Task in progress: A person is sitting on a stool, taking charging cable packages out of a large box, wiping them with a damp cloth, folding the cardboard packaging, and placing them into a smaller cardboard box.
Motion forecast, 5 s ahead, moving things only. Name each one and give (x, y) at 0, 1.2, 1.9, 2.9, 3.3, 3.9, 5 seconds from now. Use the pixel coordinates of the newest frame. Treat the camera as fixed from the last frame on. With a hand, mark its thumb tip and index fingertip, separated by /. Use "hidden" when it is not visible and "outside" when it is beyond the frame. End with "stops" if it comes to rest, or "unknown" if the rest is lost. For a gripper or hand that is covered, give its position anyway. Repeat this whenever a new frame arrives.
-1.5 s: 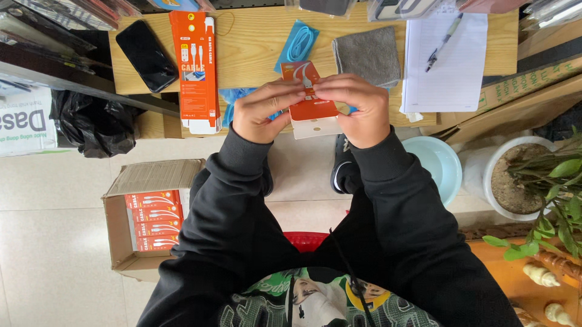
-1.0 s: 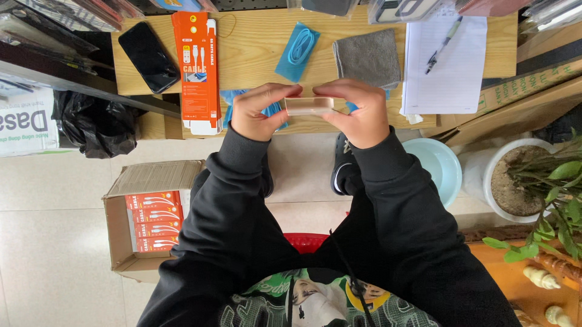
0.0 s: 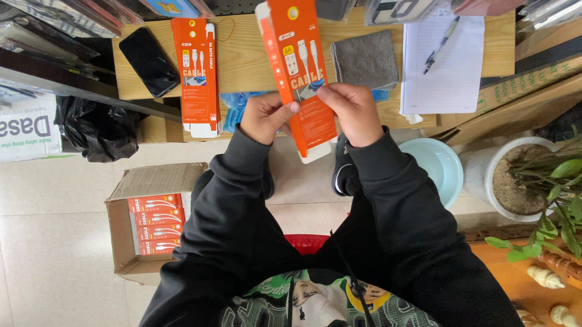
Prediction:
orange cable packaging box: (300, 74) (275, 50) (340, 89) (317, 133) (312, 142) (302, 151) (303, 154)
left hand: (303, 103)/(304, 105) (309, 123)/(300, 96) (314, 111)/(305, 125) (307, 115)/(298, 86) (304, 116)/(300, 95) (297, 109)/(291, 108) (304, 113)/(294, 116)
right hand: (317, 89)/(313, 99) (306, 111)/(311, 110) (347, 79)/(368, 51) (325, 99)/(332, 79) (324, 103)/(323, 90) (312, 113)/(310, 103) (309, 119)/(311, 115)

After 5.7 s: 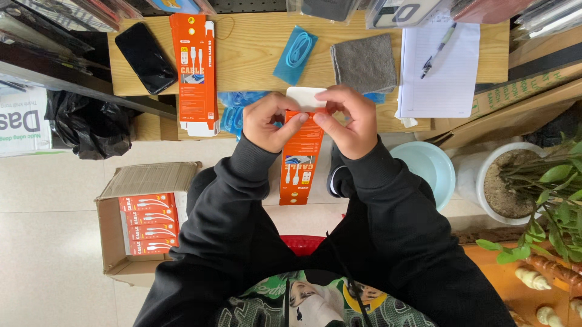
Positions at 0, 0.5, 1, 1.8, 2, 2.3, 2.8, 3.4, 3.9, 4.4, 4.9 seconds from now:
orange cable packaging box: (301, 151) (306, 154) (303, 154) (304, 132) (303, 135) (303, 142) (305, 137) (305, 133) (305, 137) (301, 142) (295, 135)
left hand: (308, 112)/(300, 111) (315, 122)/(298, 106) (313, 116)/(297, 100) (299, 98)/(301, 103) (300, 99)/(299, 103) (299, 102)/(300, 105) (306, 108)/(304, 106) (301, 103)/(301, 105) (305, 104)/(302, 104) (304, 105)/(304, 106) (304, 99)/(302, 93)
right hand: (315, 113)/(317, 98) (322, 105)/(327, 99) (318, 100)/(315, 103) (315, 101)/(314, 96) (313, 99)/(312, 105) (314, 101)/(312, 106) (312, 107)/(311, 109) (312, 106)/(313, 105) (312, 106)/(310, 106) (309, 107)/(308, 111) (310, 108)/(314, 89)

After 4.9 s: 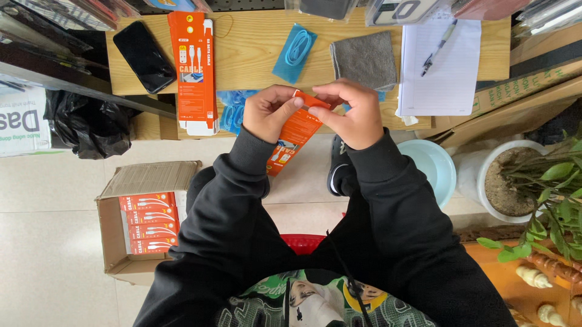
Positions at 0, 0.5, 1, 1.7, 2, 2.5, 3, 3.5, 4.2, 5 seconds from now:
orange cable packaging box: (294, 134) (295, 138) (296, 140) (294, 151) (297, 149) (295, 151) (295, 140) (302, 123) (303, 117) (293, 108)
left hand: (303, 98)/(301, 92) (305, 100)/(300, 92) (308, 108)/(299, 91) (298, 108)/(287, 95) (282, 99)/(301, 81) (295, 103)/(311, 93) (308, 118)/(305, 97) (327, 135)/(308, 95) (327, 145)/(307, 94) (315, 129)/(284, 75)
right hand: (309, 107)/(313, 88) (316, 95)/(319, 82) (308, 107)/(313, 91) (305, 124)/(305, 101) (314, 117)/(314, 91) (310, 109)/(313, 94) (314, 112)/(312, 94) (320, 124)/(305, 112) (330, 131)/(302, 112) (319, 154)/(293, 133)

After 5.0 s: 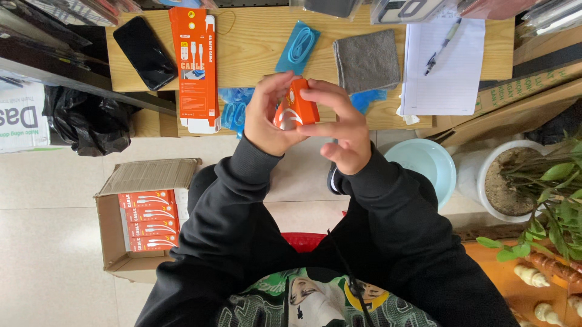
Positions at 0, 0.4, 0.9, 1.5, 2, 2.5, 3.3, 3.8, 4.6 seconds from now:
orange cable packaging box: (296, 107) (302, 114) (312, 121) (306, 151) (301, 149) (298, 149) (302, 148) (302, 141) (313, 110)
left hand: (319, 128)/(288, 73) (328, 144)/(305, 87) (321, 154)/(303, 86) (310, 146)/(316, 96) (294, 109)/(308, 89) (286, 103)/(300, 88) (299, 108)/(301, 93) (304, 109)/(300, 92) (325, 113)/(312, 80)
right hand: (324, 154)/(297, 132) (338, 125)/(305, 110) (342, 109)/(317, 81) (328, 111)/(324, 101) (327, 107)/(323, 96) (314, 115)/(319, 91) (311, 111)/(322, 92) (309, 114)/(321, 91) (318, 96)/(334, 91)

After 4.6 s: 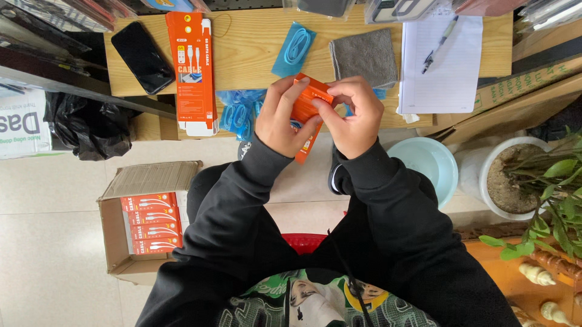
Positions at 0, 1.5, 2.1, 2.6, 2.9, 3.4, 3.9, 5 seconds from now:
orange cable packaging box: (308, 111) (311, 113) (309, 110) (313, 110) (318, 116) (305, 96) (303, 105) (303, 103)
left hand: (321, 113)/(307, 81) (327, 137)/(313, 106) (327, 130)/(320, 105) (324, 128)/(326, 110) (331, 133)/(334, 118) (318, 118)/(317, 94) (324, 124)/(330, 106) (320, 122)/(309, 98)
right hand: (314, 97)/(329, 91) (333, 114)/(318, 111) (324, 113)/(319, 86) (326, 106)/(322, 80) (335, 93)/(329, 88) (319, 109)/(315, 70) (328, 97)/(323, 76) (323, 104)/(319, 72)

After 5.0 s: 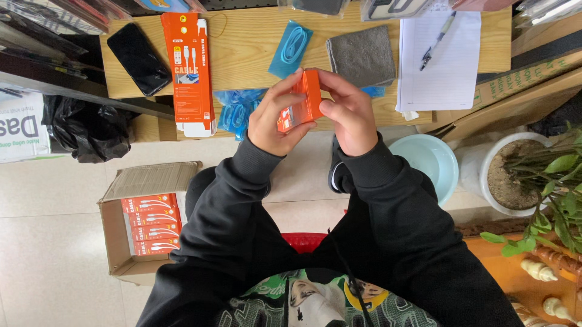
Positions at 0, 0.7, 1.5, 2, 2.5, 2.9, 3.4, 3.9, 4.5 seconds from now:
orange cable packaging box: (299, 102) (301, 109) (298, 103) (301, 109) (313, 117) (306, 110) (297, 104) (301, 108) (313, 116)
left hand: (317, 120)/(305, 97) (324, 126)/(324, 116) (315, 120)/(309, 96) (319, 128)/(312, 107) (327, 137)/(328, 119) (321, 127)/(317, 109) (316, 123)/(305, 102) (318, 130)/(309, 108) (326, 135)/(325, 119)
right hand: (320, 103)/(315, 70) (327, 99)/(321, 83) (317, 99)/(309, 83) (319, 105)/(311, 87) (332, 94)/(331, 101) (322, 94)/(316, 91) (314, 112)/(301, 72) (318, 113)/(310, 81) (328, 95)/(323, 92)

